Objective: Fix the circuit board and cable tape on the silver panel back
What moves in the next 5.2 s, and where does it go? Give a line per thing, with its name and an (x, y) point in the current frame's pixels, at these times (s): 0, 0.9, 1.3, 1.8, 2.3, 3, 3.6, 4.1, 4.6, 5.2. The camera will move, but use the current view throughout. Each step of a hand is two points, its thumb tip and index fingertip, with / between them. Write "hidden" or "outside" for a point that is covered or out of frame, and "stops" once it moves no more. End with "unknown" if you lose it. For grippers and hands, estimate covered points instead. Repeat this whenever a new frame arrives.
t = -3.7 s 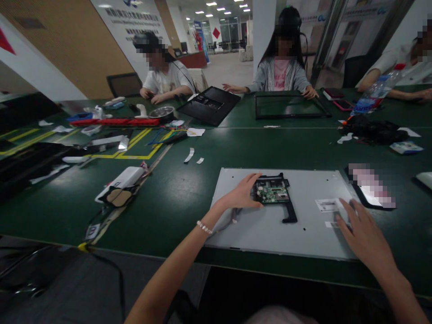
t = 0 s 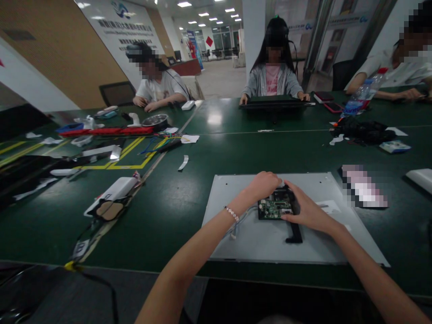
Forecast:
long white tape strip: (184, 163) (184, 163) (184, 163) (185, 161) (186, 164) (233, 215) (238, 219) (238, 215) stops
left hand: (276, 185)/(276, 187) (279, 190)/(278, 192) (222, 168)/(226, 163) (184, 165)/(183, 154) (184, 163)/(185, 161) (235, 204)/(235, 205) (239, 214)/(240, 214) (237, 221)/(234, 206) (238, 232)/(249, 215) (242, 225)/(249, 214)
right hand: (284, 216)/(285, 182) (284, 215)/(285, 181) (287, 210)/(287, 183) (291, 203)/(289, 181) (291, 202)/(288, 181) (279, 224)/(266, 206) (252, 232)/(244, 231) (255, 231)/(243, 227) (253, 232)/(240, 230) (253, 245)/(242, 229)

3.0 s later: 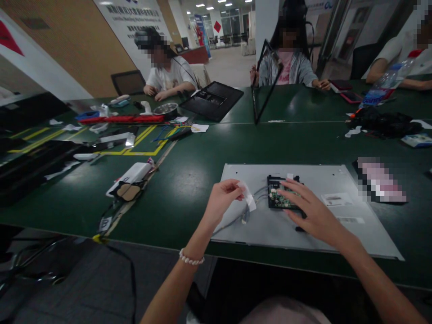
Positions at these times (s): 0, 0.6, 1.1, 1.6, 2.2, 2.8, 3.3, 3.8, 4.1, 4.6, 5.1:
silver display panel: (296, 207) (296, 207) (296, 207) (296, 207) (296, 207) (296, 207) (296, 207) (294, 207) (287, 205) (258, 203) (241, 201)
left hand: (246, 189)/(246, 190) (249, 200)/(250, 200) (247, 206)/(244, 191) (248, 216)/(259, 201) (251, 211)/(258, 200) (255, 209)/(255, 196) (233, 198)/(227, 185) (228, 199)/(222, 187) (235, 203)/(226, 188) (339, 261)/(334, 229) (323, 251)/(310, 220)
right hand: (289, 210)/(277, 192) (262, 216)/(254, 215) (265, 216)/(253, 211) (262, 217)/(250, 214) (262, 229)/(252, 214) (290, 236)/(279, 215) (371, 211)/(372, 200) (366, 210)/(365, 197) (357, 211)/(357, 198) (329, 218)/(328, 202) (304, 217)/(301, 199)

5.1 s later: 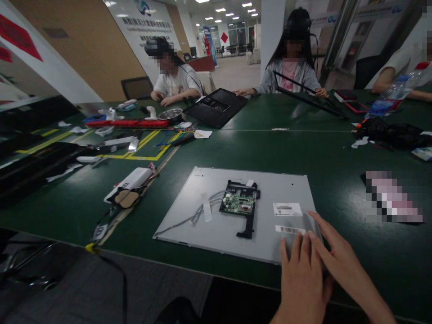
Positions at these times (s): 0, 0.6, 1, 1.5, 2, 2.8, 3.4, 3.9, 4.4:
silver display panel: (244, 212) (235, 210) (226, 206) (216, 202) (211, 201) stops
circuit board in black bracket with cable: (238, 201) (238, 201) (238, 201) (238, 201) (238, 201) (197, 177) stops
long white tape strip: (207, 208) (207, 208) (207, 208) (207, 208) (207, 208) (207, 208) (207, 208) (161, 183) (195, 150)
left hand: (334, 276)/(319, 239) (320, 269)/(302, 235) (297, 257)/(287, 228) (277, 249)/(272, 221) (254, 233)/(250, 210) (208, 186)/(203, 175) (205, 182)/(197, 172) (172, 191)/(174, 191) (196, 157)/(198, 160)
right hand: (312, 235)/(308, 214) (304, 231)/(295, 213) (287, 228)/(277, 212) (272, 223)/(262, 208) (261, 220)/(253, 205) stops

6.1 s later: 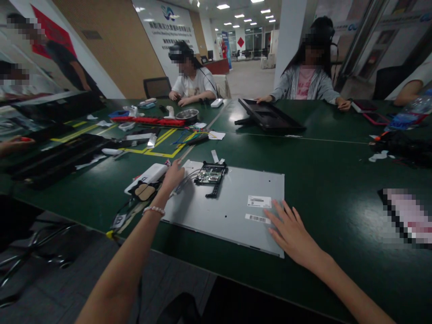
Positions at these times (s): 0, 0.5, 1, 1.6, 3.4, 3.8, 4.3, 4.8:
silver display panel: (225, 203) (229, 207) (244, 214) (269, 222) (316, 230) stops
circuit board in black bracket with cable: (211, 175) (211, 175) (211, 175) (211, 175) (211, 175) (284, 194) (296, 205) (310, 217)
right hand: (271, 231)/(266, 211) (284, 217)/(286, 197) (318, 218)/(318, 202) (347, 223)/(357, 209) (380, 233)/(394, 216) (374, 234)/(385, 217) stops

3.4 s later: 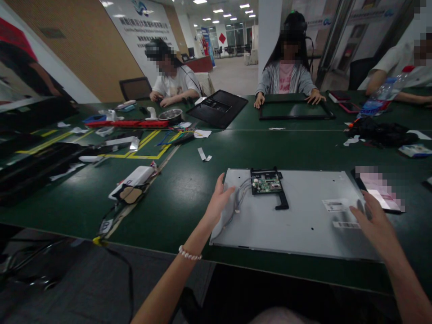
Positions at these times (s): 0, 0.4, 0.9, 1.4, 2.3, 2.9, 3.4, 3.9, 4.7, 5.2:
circuit board in black bracket with cable: (266, 184) (267, 183) (278, 192) (290, 201) stops
short white tape piece: (209, 158) (209, 158) (209, 158) (209, 158) (210, 156) (215, 160) (248, 190) (247, 193) hidden hidden
long white tape strip: (202, 154) (202, 154) (202, 154) (202, 154) (202, 154) (207, 156) (235, 183) (235, 184) stops
left hand: (233, 187)/(225, 174) (261, 196)/(258, 166) (271, 206)/(269, 171) (283, 219)/(280, 179) (205, 161)/(208, 162) (210, 161)/(213, 163) (242, 195)/(244, 197) (246, 200)/(244, 197) (258, 211)/(261, 200) (282, 219)/(286, 205)
right hand: (351, 207)/(362, 192) (346, 209)/(355, 194) (347, 209)/(355, 194) (346, 210)/(354, 194) (343, 211)/(350, 195) (343, 212)/(350, 196) (344, 212)/(350, 195) (298, 205)/(294, 192) (263, 186)/(261, 187) (295, 184)/(291, 185)

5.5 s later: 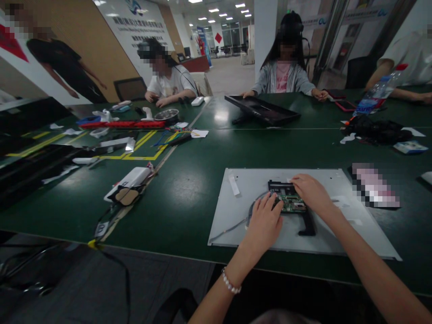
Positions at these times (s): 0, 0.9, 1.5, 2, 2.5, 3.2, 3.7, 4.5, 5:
long white tape strip: (234, 185) (231, 186) (232, 186) (251, 196) (255, 204) (254, 203) (257, 207) stops
left hand: (280, 218)/(285, 204) (229, 179)/(229, 174) (232, 181)/(240, 178) (243, 185)/(245, 186) (247, 201)/(250, 197) (254, 214)/(258, 209) (256, 212)/(257, 204) unknown
right hand: (296, 184)/(289, 184) (296, 196)/(286, 192) (289, 205)/(279, 200) (285, 215)/(275, 202) (266, 221)/(259, 219) (264, 236)/(256, 221) (268, 251)/(259, 226) (367, 225)/(364, 210) (368, 224)/(368, 212)

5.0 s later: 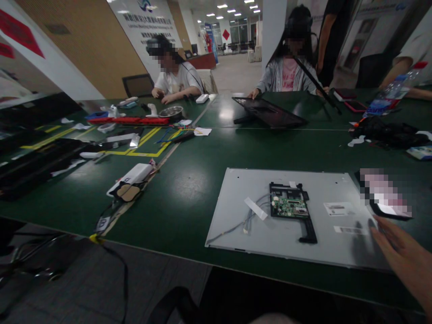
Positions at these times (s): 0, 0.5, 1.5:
silver display panel: (297, 216) (289, 215) (262, 213)
right hand: (375, 234)/(375, 220) (363, 233)/(363, 218) (327, 237)/(326, 219)

